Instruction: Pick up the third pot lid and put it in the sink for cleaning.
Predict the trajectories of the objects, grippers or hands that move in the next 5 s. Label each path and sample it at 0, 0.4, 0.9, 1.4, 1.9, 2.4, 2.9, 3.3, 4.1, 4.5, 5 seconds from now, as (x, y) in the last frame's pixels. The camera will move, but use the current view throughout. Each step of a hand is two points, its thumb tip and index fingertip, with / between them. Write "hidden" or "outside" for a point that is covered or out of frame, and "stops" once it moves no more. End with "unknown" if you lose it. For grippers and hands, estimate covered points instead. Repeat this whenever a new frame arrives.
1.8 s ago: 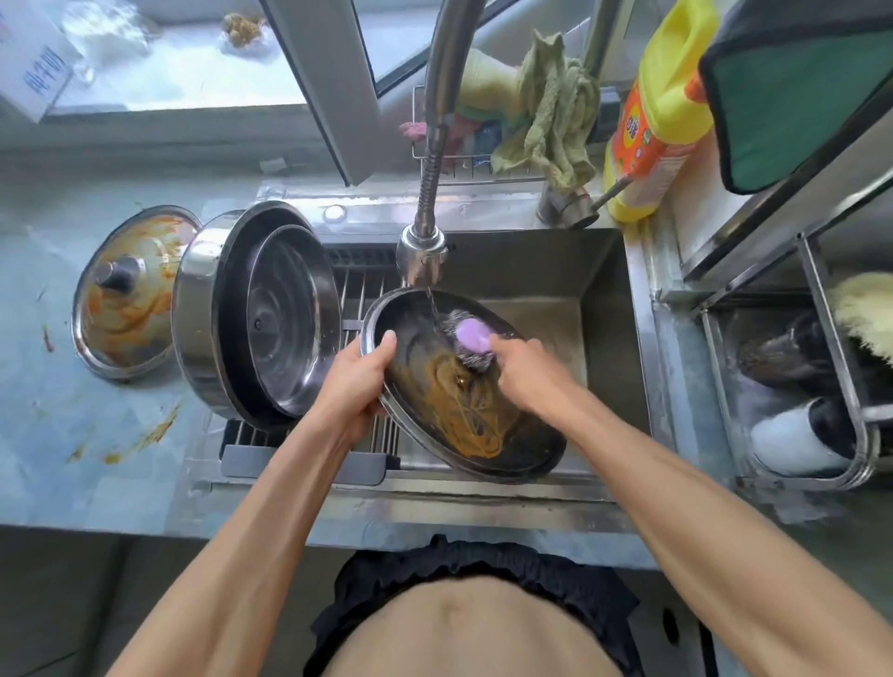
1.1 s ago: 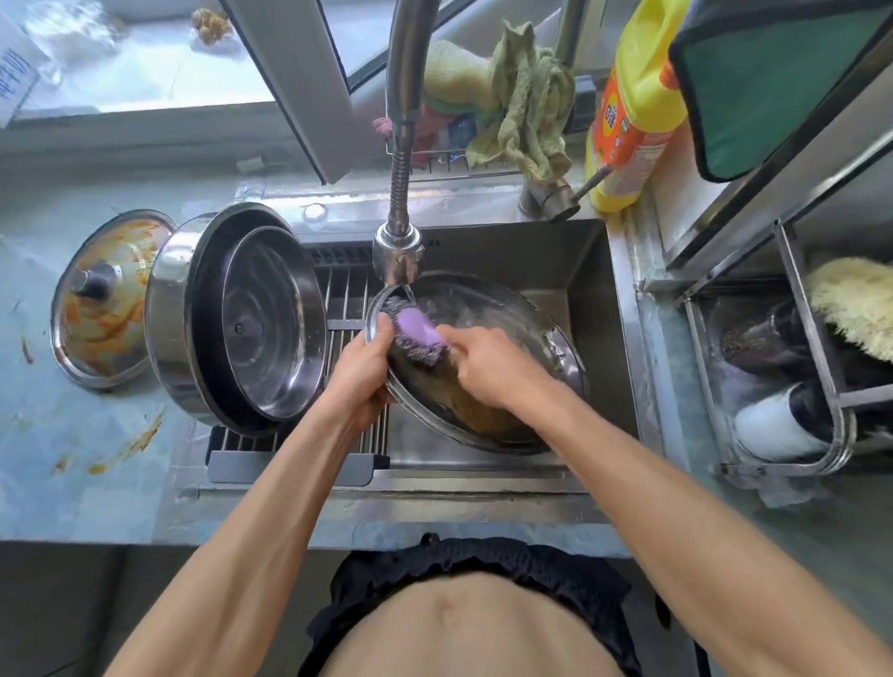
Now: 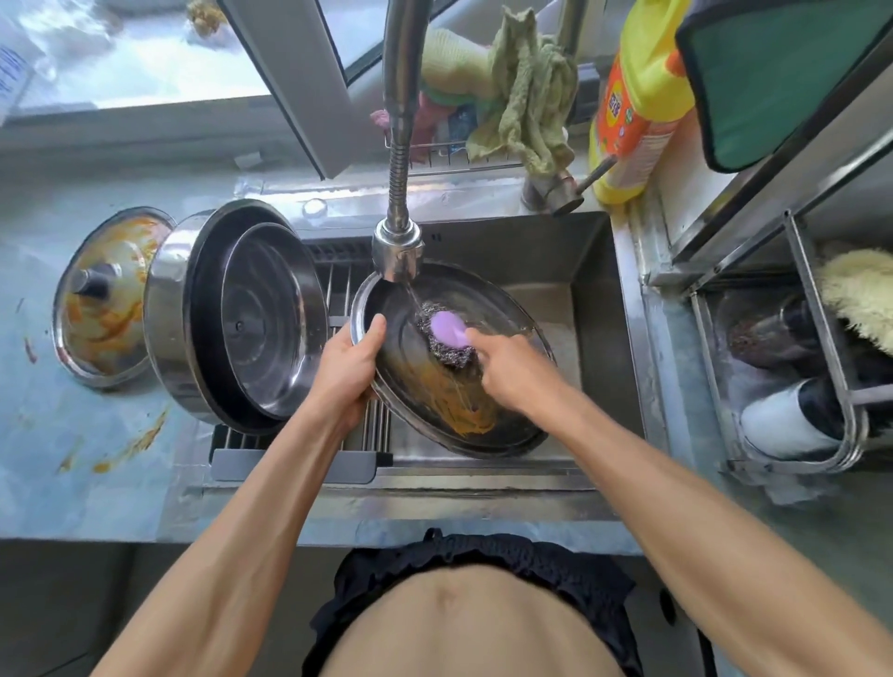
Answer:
stainless steel pot lid: (452, 360) (442, 366) (469, 338) (464, 330) (442, 338) (432, 331) (425, 333) (431, 326) (411, 319) (415, 316) (420, 321)
purple-handled steel wool scrubber: (451, 332) (517, 335) (412, 331) (413, 338) (448, 338) (479, 329) (479, 338) (405, 350) (445, 371) (419, 374) (417, 380)
left hand: (381, 318)/(397, 320) (373, 324)/(385, 320) (380, 303)/(403, 315) (385, 303)/(400, 315) (375, 309)/(384, 313) (366, 305)/(377, 306) (361, 304)/(371, 309) (364, 305)/(376, 317) (345, 306)/(358, 305) (340, 305)/(353, 302) (344, 312)/(356, 310)
right hand: (499, 363)/(465, 337) (551, 368)/(527, 339) (450, 350)/(428, 326) (455, 362)/(429, 337) (490, 365)/(456, 337) (516, 361)/(490, 332) (519, 376)/(491, 342) (442, 371)/(421, 342) (479, 393)/(447, 368) (467, 403)/(432, 375) (457, 404)/(433, 375)

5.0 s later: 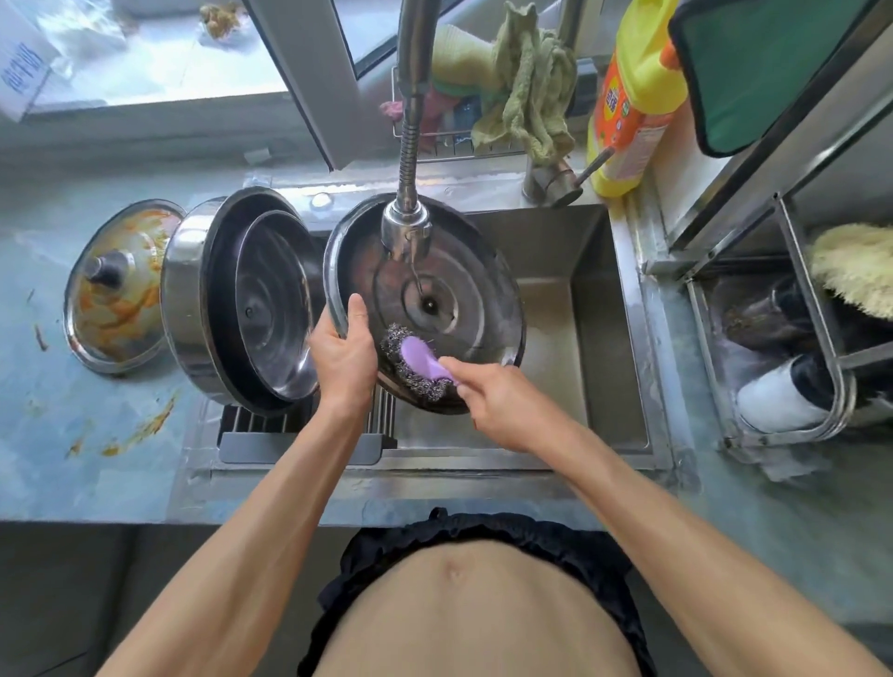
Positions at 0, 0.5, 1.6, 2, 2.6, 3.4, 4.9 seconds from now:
stainless steel pot lid: (427, 304) (424, 299) (491, 349) (496, 344) (446, 336) (443, 345) (467, 347)
purple-handled steel wool scrubber: (423, 362) (463, 365) (439, 350) (434, 318) (500, 313) (452, 313) (416, 305)
left hand: (354, 294)/(365, 292) (362, 294)/(375, 294) (400, 316)/(416, 325) (399, 306)/(420, 321) (368, 313)/(377, 313) (360, 326)/(369, 323) (389, 312)/(400, 318)
right hand: (462, 384)/(439, 357) (502, 386)/(471, 363) (484, 358)/(464, 351) (480, 326)/(456, 320) (524, 331)/(510, 335) (481, 326)/(463, 321) (459, 333)/(438, 314)

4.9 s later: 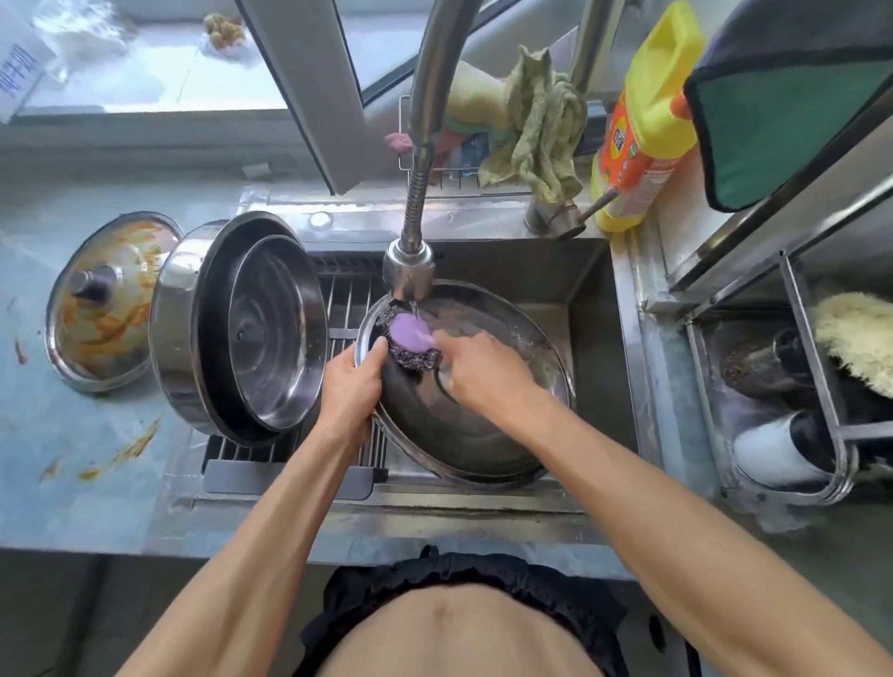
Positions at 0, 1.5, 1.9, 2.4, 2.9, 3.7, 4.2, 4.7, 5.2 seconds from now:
stainless steel pot lid: (465, 381) (423, 351) (457, 361) (461, 357) (471, 344) (445, 356) (475, 316) (491, 348) (446, 356)
purple-handled steel wool scrubber: (414, 336) (477, 400) (467, 288) (444, 379) (583, 325) (571, 367) (625, 325) (629, 292) (563, 348)
left hand: (387, 342)/(397, 349) (351, 331)/(352, 356) (384, 355)/(380, 373) (386, 350)/(391, 357) (393, 370)/(379, 378) (374, 353)/(377, 339) (391, 345)/(390, 338) (409, 381)/(411, 375) (370, 373)/(368, 345)
right hand: (457, 367)/(436, 345) (524, 421)/(504, 422) (506, 320)/(483, 290) (487, 401)/(466, 394) (576, 369)/(596, 372) (526, 401)/(539, 396) (564, 356)/(584, 362) (597, 344)/(606, 355) (538, 389)/(544, 395)

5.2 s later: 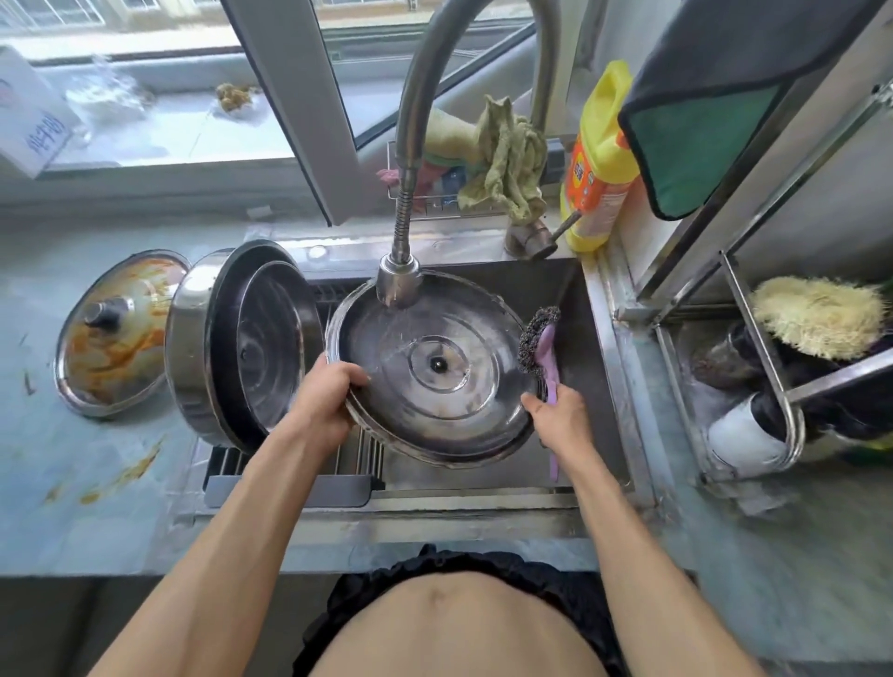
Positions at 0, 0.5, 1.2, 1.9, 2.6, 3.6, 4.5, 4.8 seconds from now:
stainless steel pot lid: (437, 364) (440, 356) (449, 390) (439, 390) (439, 371) (435, 375) (422, 353) (445, 368)
purple-handled steel wool scrubber: (544, 353) (517, 333) (447, 329) (461, 343) (401, 352) (502, 346) (492, 347) (429, 384)
left hand: (366, 382)/(364, 356) (360, 351)/(365, 341) (375, 367)/(382, 359) (373, 378)/(380, 365) (361, 335)/(381, 351) (364, 355)/(374, 355) (361, 353)/(370, 364) (385, 347)/(399, 361)
right hand: (524, 393)/(530, 398) (546, 376)/(547, 358) (482, 363)/(460, 348) (492, 377)/(484, 362) (450, 386)/(437, 380) (544, 378)/(530, 361) (526, 386)/(516, 372) (480, 418)/(476, 427)

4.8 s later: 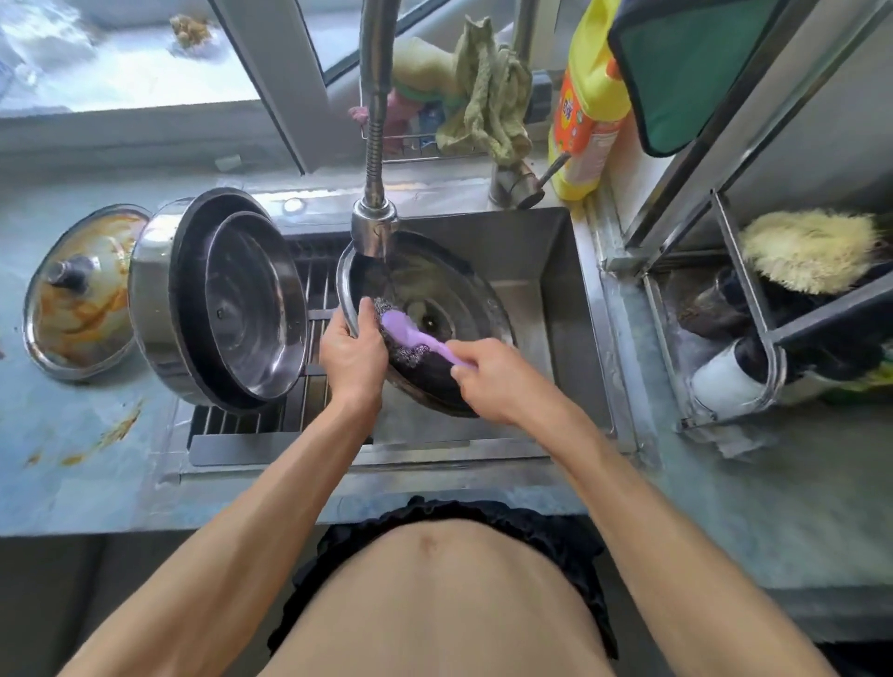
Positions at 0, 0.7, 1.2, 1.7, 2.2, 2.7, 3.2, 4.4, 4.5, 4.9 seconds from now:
stainless steel pot lid: (427, 321) (415, 315) (430, 317) (447, 332) (412, 308) (452, 327) (445, 325) (444, 285) (451, 284) (468, 321)
purple-handled steel wool scrubber: (410, 336) (442, 363) (466, 261) (410, 329) (471, 370) (451, 273) (568, 251) (605, 245) (616, 231) (627, 227)
left hand: (364, 300)/(379, 314) (348, 295)/(358, 317) (363, 323)/(368, 330) (380, 315)/(393, 329) (367, 298)/(375, 305) (371, 328)/(380, 324) (364, 341)/(371, 349) (363, 313)/(363, 310) (373, 319)/(373, 312) (387, 347)/(389, 344)
right hand: (463, 369)/(459, 379) (498, 388)/(491, 402) (497, 306)/(493, 288) (462, 355)/(461, 369) (505, 378)/(505, 381) (488, 311)/(471, 306) (536, 317)/(561, 328) (538, 315)/(564, 320) (549, 305)/(575, 312) (565, 304)/(588, 313)

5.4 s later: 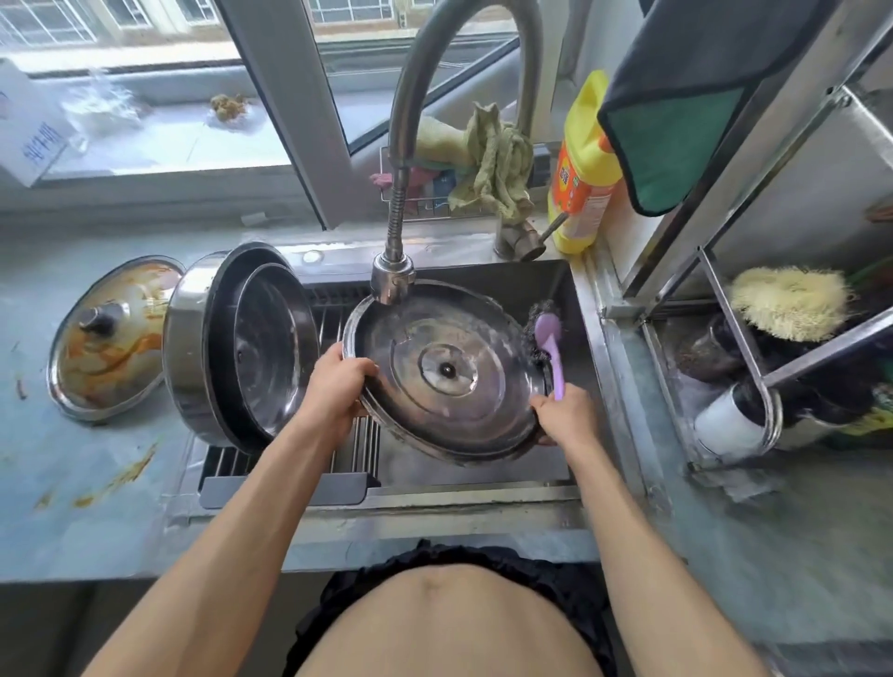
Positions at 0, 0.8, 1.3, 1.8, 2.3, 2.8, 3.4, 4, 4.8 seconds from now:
stainless steel pot lid: (446, 370) (441, 395) (433, 391) (421, 383) stops
purple-handled steel wool scrubber: (550, 343) (422, 357) (411, 339) (426, 315) (434, 315) (442, 305) (419, 326) (454, 309) (446, 312)
left hand: (373, 375)/(374, 355) (399, 384)/(408, 383) (395, 398)/(395, 399) (386, 388)/(405, 346) (392, 374)/(395, 359) (391, 392)/(406, 369) (390, 356)/(384, 354) (390, 382)/(408, 364) (381, 387)/(401, 357)
right hand: (535, 396)/(543, 400) (466, 379)/(459, 376) (456, 349)/(454, 351) (464, 337)/(455, 327) (471, 327)/(469, 329) (478, 323)/(474, 321) (457, 339)/(454, 337) (490, 326)/(487, 328) (480, 329)/(478, 328)

